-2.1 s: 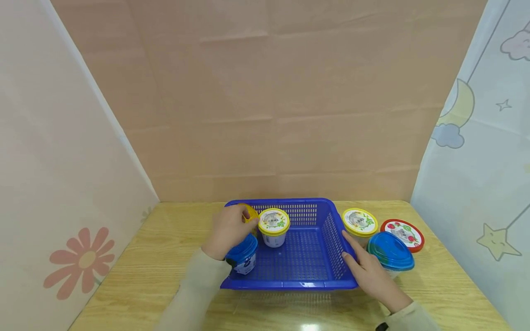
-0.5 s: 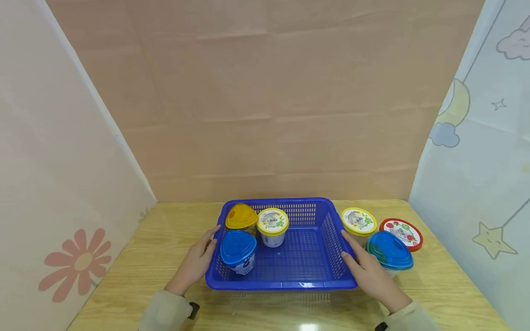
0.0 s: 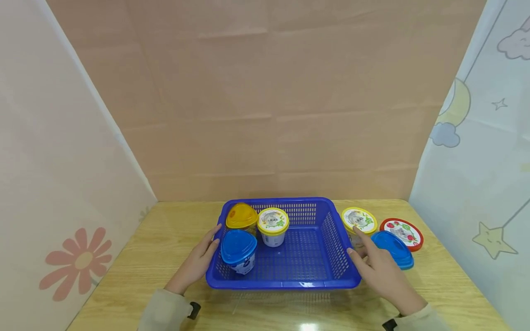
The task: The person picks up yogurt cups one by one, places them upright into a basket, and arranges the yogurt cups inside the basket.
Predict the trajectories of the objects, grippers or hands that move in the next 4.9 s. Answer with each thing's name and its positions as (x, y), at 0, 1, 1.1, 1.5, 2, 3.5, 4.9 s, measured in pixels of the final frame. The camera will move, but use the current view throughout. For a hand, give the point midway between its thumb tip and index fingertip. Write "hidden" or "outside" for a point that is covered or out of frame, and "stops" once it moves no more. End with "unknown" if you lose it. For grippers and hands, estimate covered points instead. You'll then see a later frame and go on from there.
yogurt cup with blue-green triangular lid: (392, 251) (386, 254) (385, 254) (385, 255) (384, 254) (382, 253) (377, 244)
right hand: (357, 241) (398, 238) (399, 240) (399, 246) (398, 251) (394, 247) (387, 238)

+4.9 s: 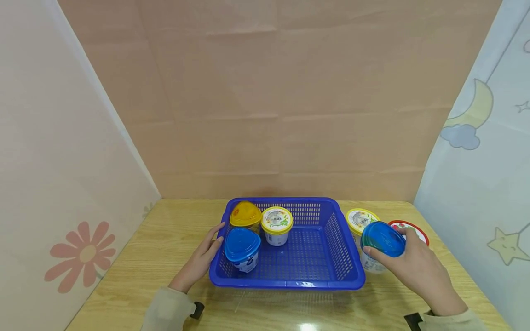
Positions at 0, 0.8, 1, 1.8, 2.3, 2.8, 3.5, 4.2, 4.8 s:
yogurt cup with blue-green triangular lid: (382, 246) (379, 241) (378, 239) (379, 235) (378, 232) (375, 226) (362, 222) (339, 221) (311, 227)
right hand: (393, 240) (389, 235) (389, 235) (389, 232) (387, 229) (384, 224) (369, 218) (344, 218) (315, 222)

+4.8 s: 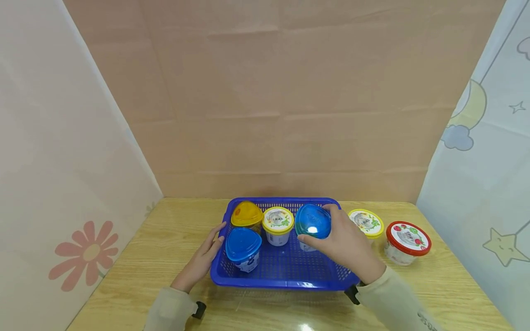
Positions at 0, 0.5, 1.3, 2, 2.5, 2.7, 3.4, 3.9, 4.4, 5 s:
yogurt cup with blue-green triangular lid: (312, 227) (295, 230) (280, 240) (277, 248) stops
right hand: (316, 222) (299, 225) (282, 236) (279, 244) (282, 245) (284, 245) (284, 249) (286, 248) (289, 248) (321, 230)

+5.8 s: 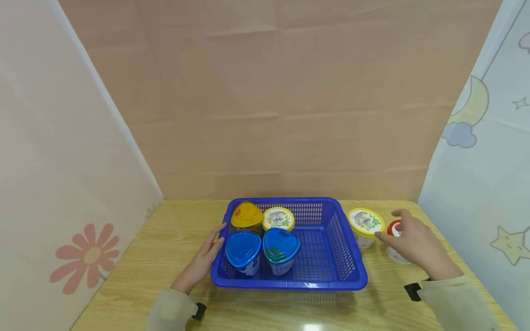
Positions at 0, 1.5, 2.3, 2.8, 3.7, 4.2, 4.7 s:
yogurt cup with round red-rimmed lid: (400, 239) (406, 241) (406, 241) (406, 240) (409, 237) (410, 234) (412, 229)
right hand: (392, 227) (421, 245) (420, 241) (420, 241) (425, 239) (426, 235) (429, 231)

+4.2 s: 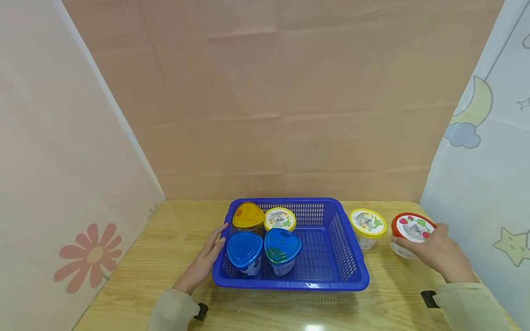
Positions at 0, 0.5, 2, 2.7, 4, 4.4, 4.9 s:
yogurt cup with round red-rimmed lid: (412, 234) (414, 229) (400, 218) (385, 212) (332, 210) (323, 213) (318, 223)
right hand: (428, 236) (431, 231) (414, 220) (395, 214) (339, 212) (330, 216) (326, 222)

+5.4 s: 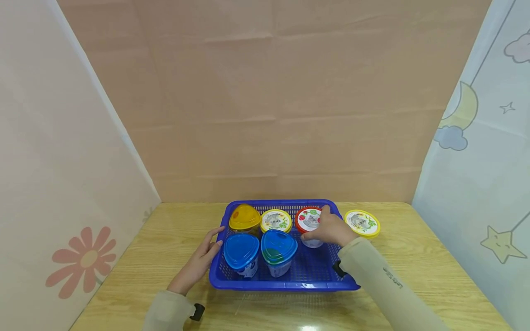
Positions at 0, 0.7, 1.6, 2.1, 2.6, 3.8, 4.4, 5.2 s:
right hand: (319, 225) (317, 228) (319, 232) (318, 235) (319, 234) (379, 223) (376, 228) (373, 228)

